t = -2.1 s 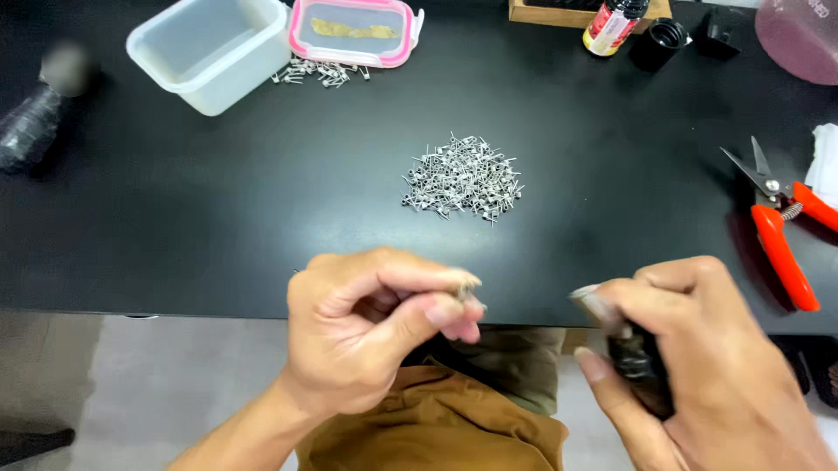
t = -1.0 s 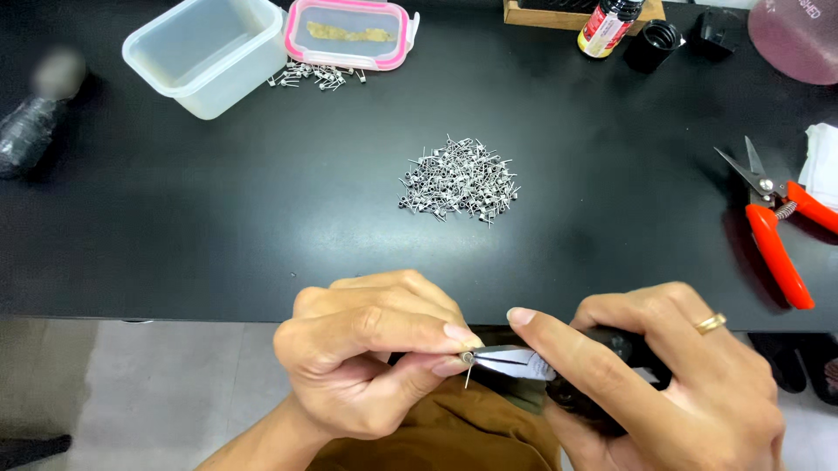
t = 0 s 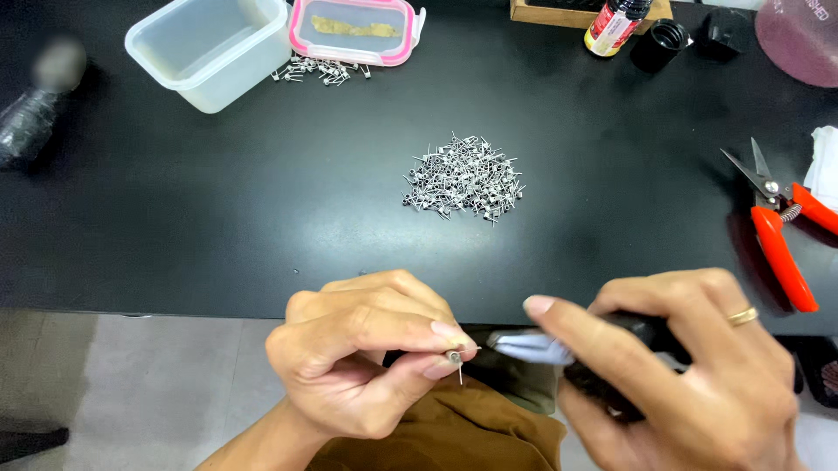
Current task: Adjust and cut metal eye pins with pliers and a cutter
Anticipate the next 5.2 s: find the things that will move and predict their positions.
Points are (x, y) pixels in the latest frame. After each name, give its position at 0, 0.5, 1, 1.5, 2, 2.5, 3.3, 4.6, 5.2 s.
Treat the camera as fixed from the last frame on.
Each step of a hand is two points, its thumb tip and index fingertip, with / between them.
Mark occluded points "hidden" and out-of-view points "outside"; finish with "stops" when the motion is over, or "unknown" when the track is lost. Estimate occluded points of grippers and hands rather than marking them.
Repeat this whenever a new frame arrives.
needle-nose pliers with black taped handles: (602, 357) (597, 369) (586, 375) (580, 382) (585, 381) (587, 370) (590, 375) (588, 314) (491, 368)
small black and yellow screwdriver: hidden hidden hidden hidden hidden hidden hidden (445, 299) (439, 273)
small coiled metal pin: (456, 358) (469, 376) (466, 376) (462, 391) (462, 383) (472, 372) (473, 377) (494, 302) (481, 276)
left hand: (457, 347)/(449, 341) (463, 351)/(456, 360) (457, 346)/(450, 360) (457, 381)/(446, 382) (466, 374)/(454, 370) (473, 360)/(464, 360) (474, 369)/(465, 363) (465, 327)/(498, 308) (458, 294)/(480, 278)
right hand: (575, 327)/(539, 304) (584, 352)/(538, 316) (571, 350)/(521, 328) (563, 370)/(503, 349) (564, 363)/(517, 336) (596, 341)/(524, 324) (584, 347)/(526, 330) (569, 324)/(545, 288) (487, 370)/(441, 342)

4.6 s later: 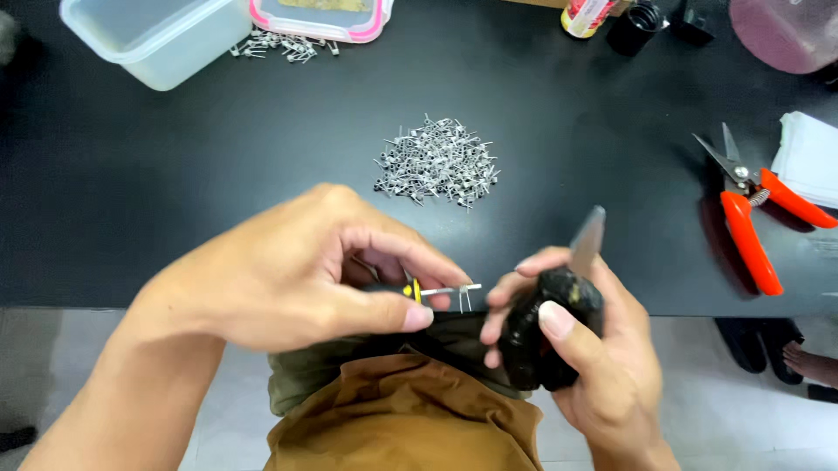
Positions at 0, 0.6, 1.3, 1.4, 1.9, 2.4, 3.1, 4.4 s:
needle-nose pliers with black taped handles: (560, 304) (457, 363) (455, 368) (456, 365) (448, 353) (522, 306) (530, 302) (639, 218)
small black and yellow screwdriver: (412, 290) (406, 264) (409, 264) (413, 264) (413, 266) (427, 305) (423, 304) (265, 121)
small coiled metal pin: (463, 293) (451, 266) (452, 265) (455, 263) (454, 262) (473, 308) (469, 301) (289, 81)
left hand: (433, 320)/(468, 299) (425, 285)/(449, 268) (431, 285)/(454, 267) (438, 285)/(458, 263) (434, 280)/(451, 269) (447, 331)/(479, 316) (442, 329)/(473, 312) (292, 152)/(291, 94)
right hand: (541, 314)/(518, 277) (456, 364)/(411, 335) (454, 374)/(410, 343) (455, 366)/(410, 337) (449, 356)/(413, 339) (523, 314)/(496, 284) (466, 313)/(490, 290) (612, 231)/(630, 179)

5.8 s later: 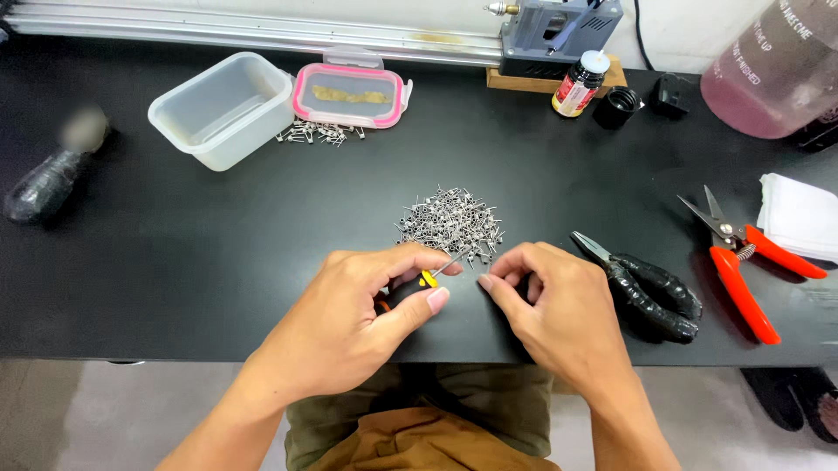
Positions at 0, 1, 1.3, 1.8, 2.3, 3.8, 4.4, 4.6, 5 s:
needle-nose pliers with black taped handles: (635, 283) (635, 283) (624, 274) (535, 310) (530, 315) (546, 335) (549, 343) stops
small black and yellow screwdriver: (428, 279) (465, 346) (455, 313) (449, 279) (451, 283) (448, 305) (447, 310) (444, 305) (431, 328)
small coiled metal pin: (481, 276) (502, 339) (488, 301) (480, 250) (478, 253) (482, 291) (478, 296) (474, 289) (470, 304)
left hand: (442, 293)/(459, 279) (475, 367)/(511, 338) (465, 329)/(495, 297) (464, 295)/(487, 244) (465, 300)/(484, 243) (458, 315)/(481, 295) (456, 321)/(482, 301) (461, 318)/(480, 279) (453, 333)/(469, 323)
right hand: (487, 281)/(490, 286) (541, 319)/(544, 297) (634, 316)/(628, 243) (534, 310)/(531, 261) (529, 315)/(527, 265) (546, 332)/(529, 295) (552, 342)/(530, 302) (546, 348)/(530, 299) (557, 356)/(534, 308)

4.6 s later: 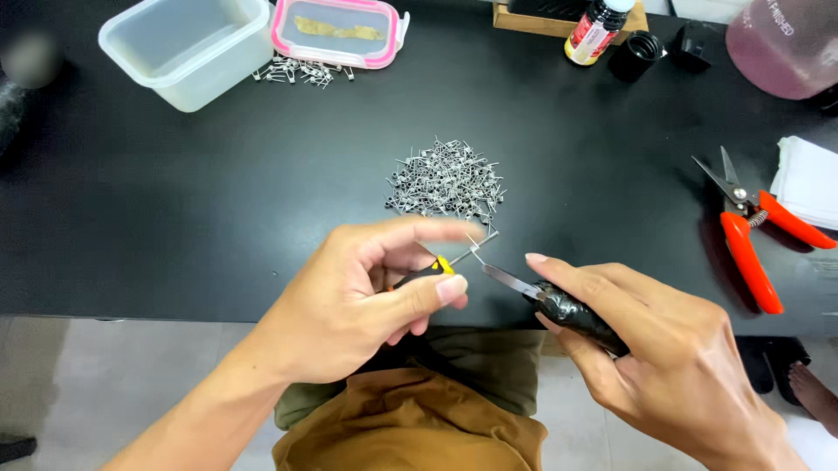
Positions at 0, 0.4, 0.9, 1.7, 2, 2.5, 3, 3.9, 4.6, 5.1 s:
needle-nose pliers with black taped handles: (563, 307) (565, 311) (567, 315) (557, 337) (592, 335) (579, 363) (564, 365) (566, 364) (610, 345) (572, 374)
small black and yellow screwdriver: (441, 267) (427, 291) (433, 299) (404, 278) hidden hidden hidden hidden hidden hidden
small coiled metal pin: (475, 250) (470, 267) (467, 270) (465, 257) (453, 267) (449, 353) (454, 361) (454, 356) (449, 366) (453, 373)
left hand: (461, 281)/(483, 240) (452, 297)/(469, 286) (456, 271)/(464, 284) (451, 255)/(460, 260) (439, 266)/(446, 262) (451, 344)/(444, 335) (452, 351)/(445, 341) (447, 340)/(444, 335) (446, 346)/(438, 341) (443, 344)/(438, 352)
right hand: (549, 314)/(537, 263) (561, 323)/(540, 272) (561, 325)/(543, 272) (543, 353)/(530, 293) (587, 366)/(553, 265) (563, 334)/(527, 308) (553, 325)/(507, 311) (564, 339)/(510, 313) (582, 322)/(551, 290) (571, 348)/(509, 325)

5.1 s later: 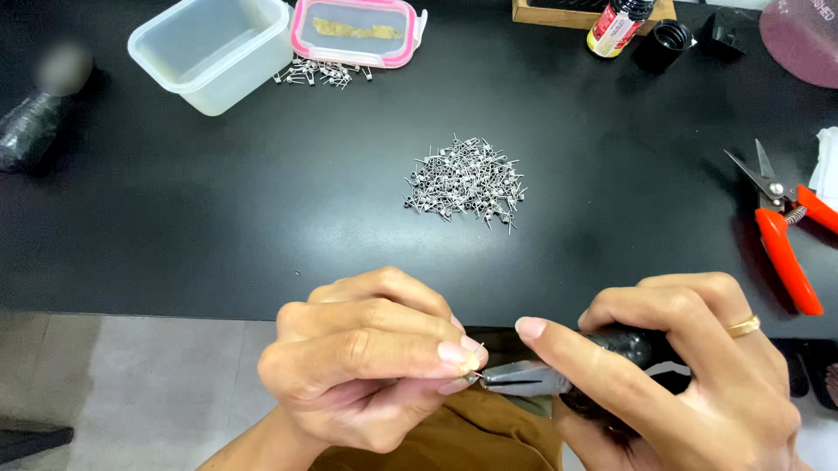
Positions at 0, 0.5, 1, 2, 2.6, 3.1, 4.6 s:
needle-nose pliers with black taped handles: (597, 379) (596, 378) (592, 381) (591, 385) (596, 384) (598, 360) (492, 352)
small black and yellow screwdriver: hidden hidden hidden hidden hidden (438, 351) (453, 256)
small coiled metal pin: (473, 377) (469, 386) (470, 384) (478, 383) (477, 384) (503, 364) (490, 256)
left hand: (462, 347)/(458, 356) (462, 370)/(454, 374) (476, 378)/(458, 370) (483, 372)/(471, 371) (481, 375)/(464, 374) (501, 358)/(495, 347) (482, 277)/(499, 259)
right hand: (595, 352)/(530, 328) (573, 344)/(520, 334) (580, 367)/(518, 339) (600, 350)/(529, 334) (606, 340)/(533, 337) (554, 367)/(562, 315) (488, 346)/(442, 327)

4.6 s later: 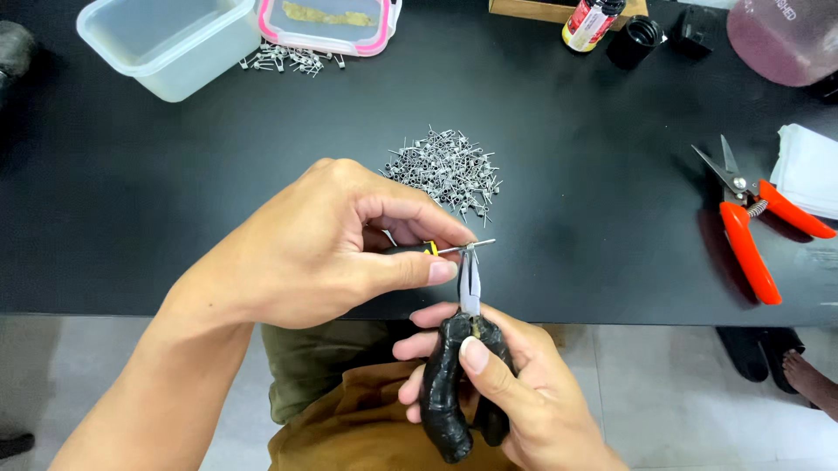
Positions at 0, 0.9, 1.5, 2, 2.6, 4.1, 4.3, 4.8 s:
needle-nose pliers with black taped handles: (469, 347) (485, 365) (477, 364) (480, 376) (484, 388) (531, 318) (545, 338) (531, 353)
small black and yellow screwdriver: (429, 250) (421, 274) (418, 276) (422, 276) (421, 278) (417, 290) (348, 251) (273, 223)
small coiled metal pin: (467, 250) (458, 276) (456, 278) (463, 274) (460, 280) (459, 296) (387, 255) (348, 234)
left hand: (458, 271)/(476, 253) (443, 295)/(459, 284) (437, 295)/(455, 279) (446, 298)/(464, 279) (444, 301)/(464, 285) (438, 316)/(461, 299) (364, 276)/(392, 258) (287, 246)/(322, 200)
right hand: (465, 340)/(419, 322) (479, 363)/(433, 345) (470, 362)/(433, 355) (476, 379)/(432, 357) (475, 389)/(435, 368) (527, 322)/(506, 289) (539, 339)/(515, 311) (512, 363)/(496, 333)

